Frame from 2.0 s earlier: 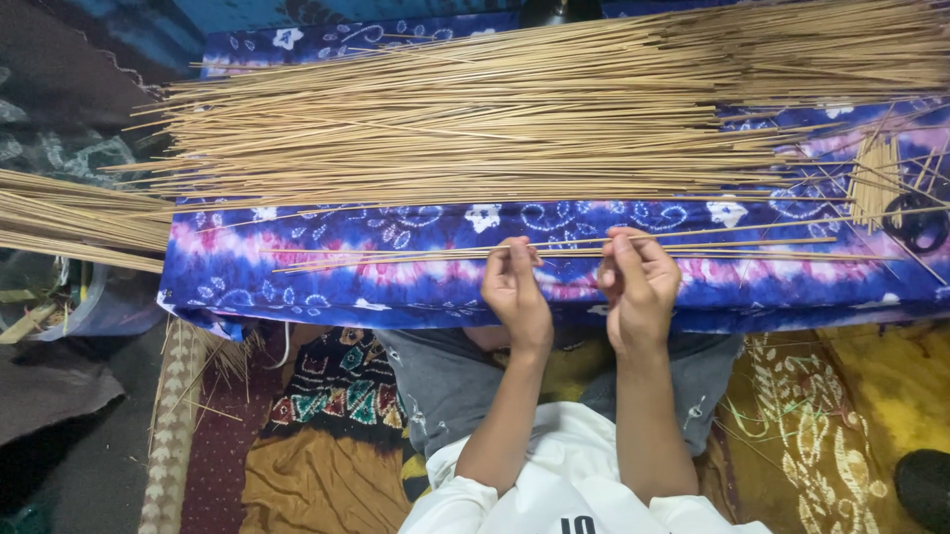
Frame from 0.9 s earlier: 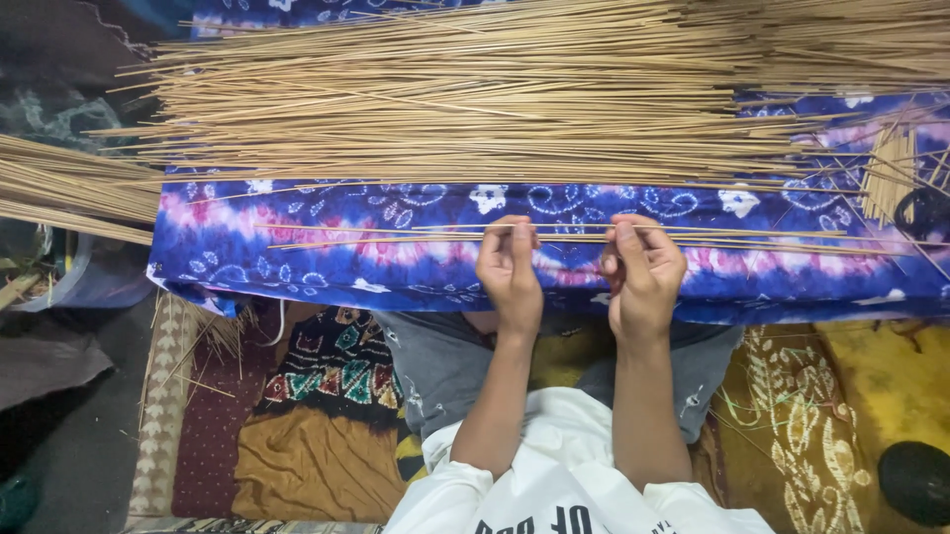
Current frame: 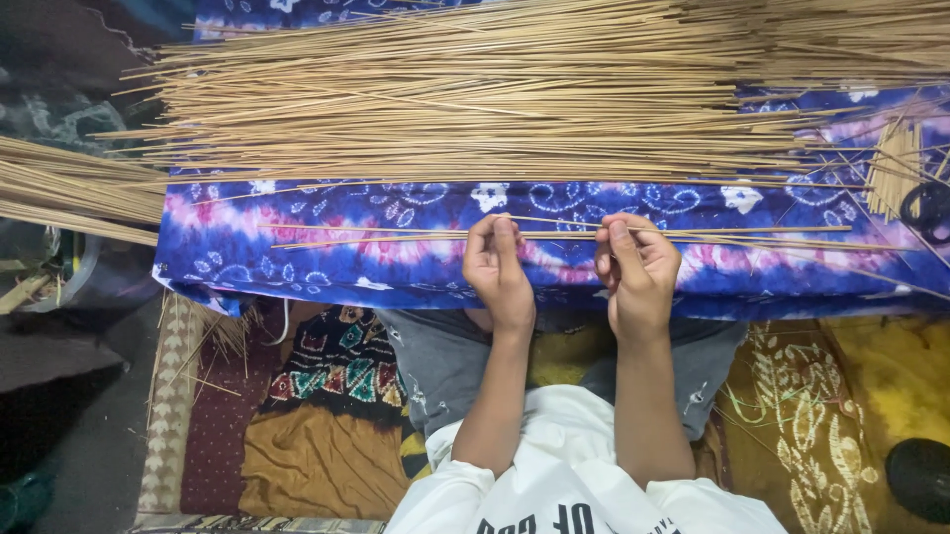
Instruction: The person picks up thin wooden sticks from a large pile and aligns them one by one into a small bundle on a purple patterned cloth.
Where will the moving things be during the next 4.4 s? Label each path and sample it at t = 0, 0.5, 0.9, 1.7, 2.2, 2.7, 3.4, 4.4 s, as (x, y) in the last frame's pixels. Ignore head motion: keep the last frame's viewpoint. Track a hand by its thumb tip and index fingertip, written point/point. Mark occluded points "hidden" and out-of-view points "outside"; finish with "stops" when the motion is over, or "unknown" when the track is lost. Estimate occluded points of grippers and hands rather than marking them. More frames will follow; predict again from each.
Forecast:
thin wooden stick: (594, 224) (586, 219) (587, 226) (587, 223) (587, 229) (570, 222) (517, 223) (454, 238)
left hand: (501, 222)/(506, 217) (470, 220)/(481, 226) (527, 220)/(535, 224) (504, 224)/(513, 229) (536, 225)/(541, 225) (513, 219)/(517, 215) (524, 219)/(527, 215) (557, 228)/(554, 221)
right hand: (618, 223)/(606, 220) (644, 216)/(630, 214) (610, 222)/(601, 222) (657, 222)/(643, 218) (616, 222)/(605, 222) (653, 220)/(642, 216) stops

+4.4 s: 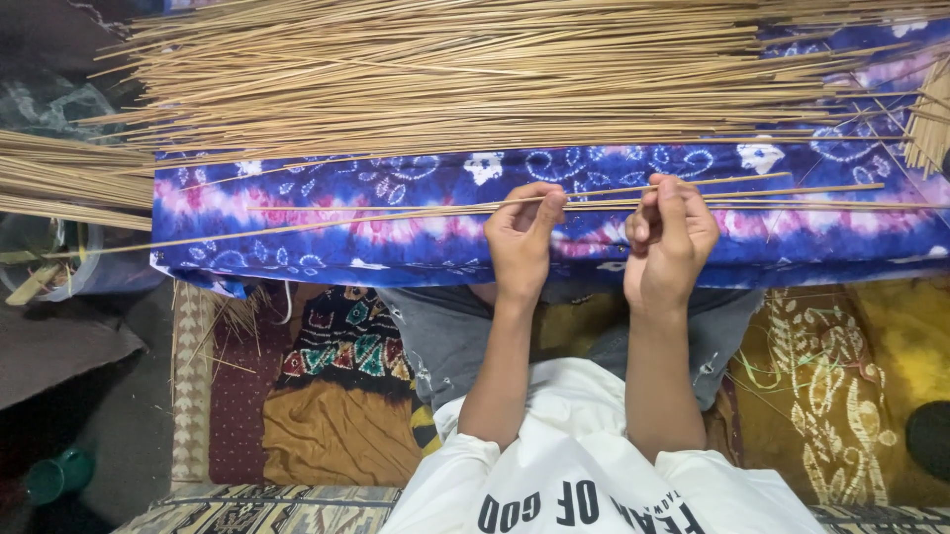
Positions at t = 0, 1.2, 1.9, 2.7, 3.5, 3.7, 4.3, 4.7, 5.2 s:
thin wooden stick: (453, 209) (477, 200) (460, 192) (593, 192) (591, 193) (572, 201) (586, 180) (599, 176) (582, 183)
left hand: (561, 195)/(559, 187) (606, 205)/(603, 195) (547, 192)/(550, 188) (527, 193)/(533, 193) (478, 200)/(486, 201) (530, 204)/(531, 200) (483, 177)/(502, 176) (488, 172)/(512, 171) (490, 192)/(504, 191)
right hand: (668, 184)/(653, 181) (623, 197)/(619, 189) (680, 189)/(671, 184) (669, 186)/(653, 184) (656, 184)/(641, 184) (644, 186)/(630, 188) (670, 167)/(656, 169) (680, 164)/(674, 164) (648, 167)/(642, 167)

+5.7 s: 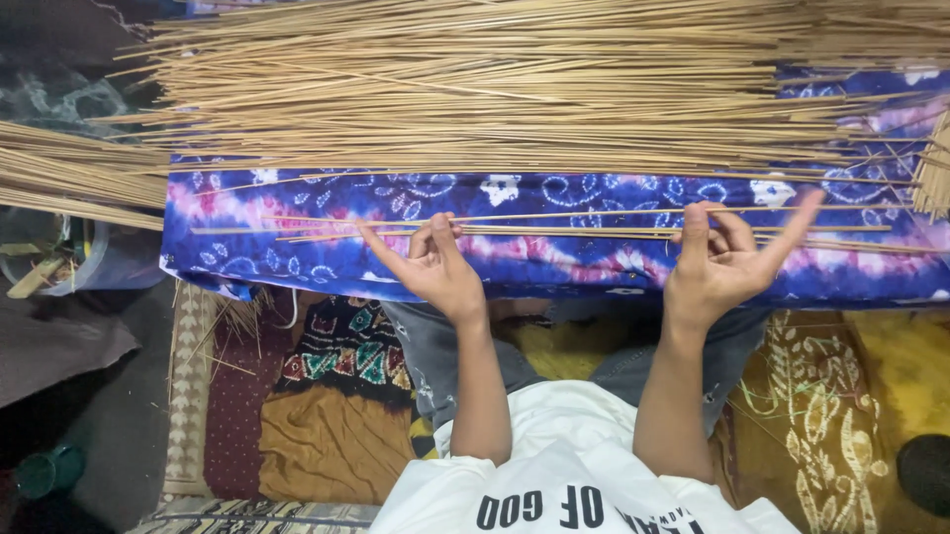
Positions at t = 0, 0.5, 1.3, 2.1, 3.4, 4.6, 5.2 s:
thin wooden stick: (572, 214) (586, 214) (586, 229) (588, 231) (613, 210) hidden hidden
thin wooden stick: hidden hidden hidden hidden hidden (576, 207) (458, 212)
left hand: (435, 220)/(359, 229) (510, 217)/(508, 205) (491, 240)/(494, 231) (482, 236)/(491, 231) (540, 104)/(546, 102) (518, 205)/(430, 184) (532, 212)/(541, 208)
right hand: (701, 199)/(817, 201) (675, 222)/(675, 216) (662, 243)/(655, 231) (662, 240)/(656, 230) (607, 102)/(606, 98) (688, 202)/(659, 209) (630, 208)/(618, 210)

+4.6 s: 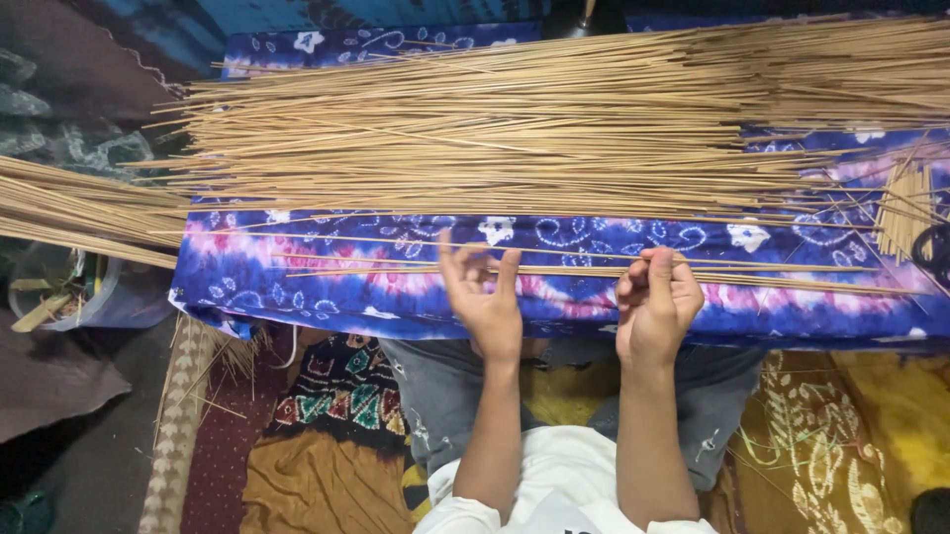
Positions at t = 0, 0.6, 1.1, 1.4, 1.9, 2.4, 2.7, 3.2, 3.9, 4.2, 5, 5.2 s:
thin wooden stick: (572, 254) (466, 257) (405, 256) (367, 261) (348, 277) (345, 270) (345, 263) (358, 261) (351, 269) (353, 252) (339, 261) (341, 250)
left hand: (519, 251)/(442, 232) (532, 257)/(541, 254) (513, 254)/(533, 251) (526, 255)/(540, 252) (540, 261)/(552, 263) (542, 259)/(550, 257) (551, 260)/(561, 259) (518, 255)/(526, 251) (570, 263)/(573, 260) (563, 261)/(568, 258) (547, 257)/(552, 254) (558, 259)/(561, 255)
right hand: (670, 250)/(646, 256) (620, 255)/(609, 257) (663, 254)/(648, 255) (656, 254)/(641, 253) (625, 259)/(611, 258) (663, 257)/(645, 253) (643, 263)/(625, 261) (683, 253)/(663, 248) (623, 262)/(615, 258) (617, 262)/(609, 261) (644, 254)/(623, 256) (636, 259)/(616, 258)

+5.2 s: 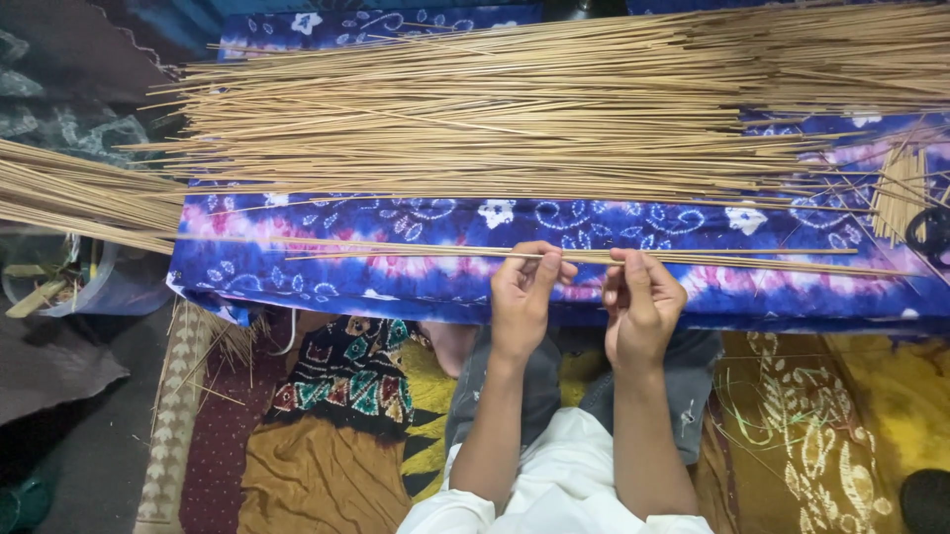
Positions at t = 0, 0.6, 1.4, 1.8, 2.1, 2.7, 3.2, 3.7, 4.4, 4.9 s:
thin wooden stick: (335, 245) (340, 245) (341, 271) (362, 252) (421, 269) (478, 256) (579, 263) (652, 266) (757, 258) (786, 282)
left hand: (557, 255)/(560, 250) (537, 248)/(543, 246) (593, 264)/(596, 260) (594, 268)/(595, 266) (582, 264)/(585, 261) (538, 254)/(546, 253) (531, 260)/(541, 257) (527, 254)/(541, 255) (495, 264)/(518, 261) (532, 264)/(549, 265)
right hand: (635, 255)/(615, 253) (664, 253)/(642, 252) (617, 259)/(622, 262) (609, 265)/(606, 267) (633, 259)/(620, 262) (650, 256)/(632, 258) (633, 263)/(622, 263) (633, 258)/(622, 258) (647, 253)/(630, 254) (621, 261)/(603, 264)

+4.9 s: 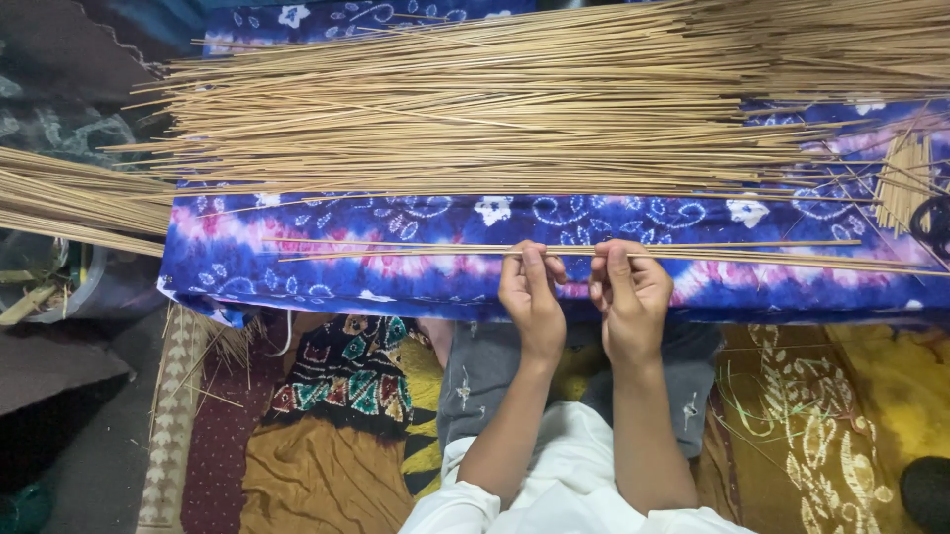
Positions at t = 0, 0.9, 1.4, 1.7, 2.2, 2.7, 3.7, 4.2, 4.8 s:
thin wooden stick: (787, 261) (784, 265) (735, 239) (746, 238) (744, 254) (715, 252) (652, 255) (558, 247) (446, 250)
left hand: (529, 249)/(546, 250) (475, 248)/(490, 240) (426, 249)/(448, 241) (476, 245)/(496, 241) (533, 245)/(548, 248) (468, 244)/(481, 238) (533, 242)/(540, 242) (497, 242)/(506, 238) (534, 241)/(543, 243)
right hand: (619, 244)/(600, 248) (656, 237)/(640, 239) (682, 235)/(661, 236) (666, 238)/(647, 237) (627, 243)/(617, 244) (657, 238)/(639, 238) (617, 244)/(603, 247) (643, 244)/(629, 242) (624, 244)/(610, 242)

